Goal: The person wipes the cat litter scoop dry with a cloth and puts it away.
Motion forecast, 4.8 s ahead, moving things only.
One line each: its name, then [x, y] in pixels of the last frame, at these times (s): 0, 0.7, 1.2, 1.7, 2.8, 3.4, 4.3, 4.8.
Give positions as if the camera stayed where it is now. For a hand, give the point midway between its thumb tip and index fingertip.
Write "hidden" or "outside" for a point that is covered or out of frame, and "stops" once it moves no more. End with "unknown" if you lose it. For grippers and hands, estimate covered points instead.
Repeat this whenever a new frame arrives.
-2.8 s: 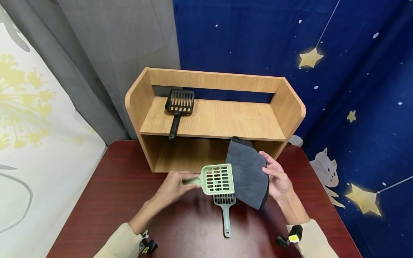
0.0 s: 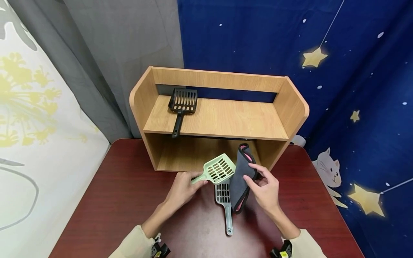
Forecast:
green litter scoop: [215, 171] [203, 163] [192, 153] stops
dark gray and pink cloth: [242, 177] [257, 177] [269, 182] [271, 185] [268, 185] stops
left hand: [202, 178] [190, 171] [182, 163] [183, 159] [187, 157] [199, 166] [224, 192] [222, 197]
right hand: [243, 172] [262, 172] [275, 175] [277, 177] [272, 178] [272, 179] stops

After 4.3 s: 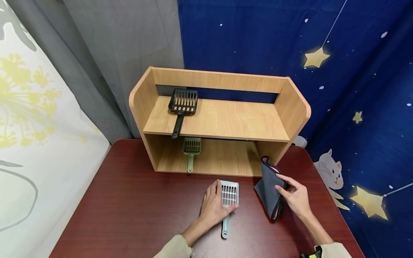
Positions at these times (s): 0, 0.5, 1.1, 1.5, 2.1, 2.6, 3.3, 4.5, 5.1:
light blue litter scoop: [229, 199] [228, 202] [223, 199] [222, 197] [220, 195] [222, 195] [233, 202] [227, 197] [215, 187]
dark gray and pink cloth: [270, 188] [269, 189] [269, 190] [269, 189] [270, 189] [269, 185] [239, 182] [229, 174] [247, 177]
left hand: [224, 193] [222, 199] [213, 198] [209, 201] [206, 198] [207, 196] [218, 201] [212, 196] [200, 188]
right hand: [274, 182] [272, 182] [271, 183] [272, 183] [269, 184] [270, 180] [243, 178] [232, 172] [250, 172]

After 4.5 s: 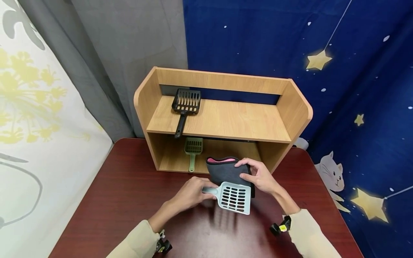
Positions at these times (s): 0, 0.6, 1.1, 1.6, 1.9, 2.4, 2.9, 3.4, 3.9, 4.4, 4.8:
light blue litter scoop: [228, 196] [217, 187] [220, 184] [219, 183] [220, 182] [220, 183] [220, 181] [222, 179] [227, 181] [232, 185] [228, 181]
dark gray and pink cloth: [230, 174] [249, 177] [243, 184] [235, 187] [241, 185] [236, 187] [242, 183] [250, 179] [251, 176] [238, 168] [254, 175]
left hand: [214, 195] [202, 188] [207, 185] [213, 184] [209, 184] [213, 184] [209, 182] [205, 182] [211, 183] [216, 185] [212, 183]
right hand: [234, 172] [251, 172] [235, 174] [221, 176] [231, 175] [222, 176] [234, 173] [250, 167] [256, 164] [247, 165] [261, 162]

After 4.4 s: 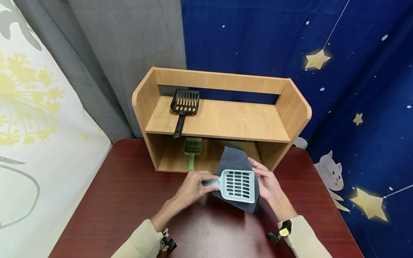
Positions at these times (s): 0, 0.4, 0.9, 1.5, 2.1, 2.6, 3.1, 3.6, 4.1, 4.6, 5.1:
light blue litter scoop: [232, 185] [227, 181] [235, 183] [225, 183] [217, 175] [219, 168] [218, 170] [217, 165] [216, 165] [216, 160] [218, 153]
dark gray and pink cloth: [237, 168] [253, 175] [233, 165] [251, 178] [257, 179] [235, 181] [243, 179] [231, 184] [257, 181] [284, 185] [288, 182]
left hand: [215, 185] [211, 183] [218, 183] [209, 183] [201, 178] [209, 175] [206, 176] [208, 174] [203, 173] [205, 169] [212, 162]
right hand: [246, 165] [260, 162] [244, 164] [257, 165] [260, 169] [229, 183] [242, 174] [227, 182] [261, 175] [288, 179] [290, 179]

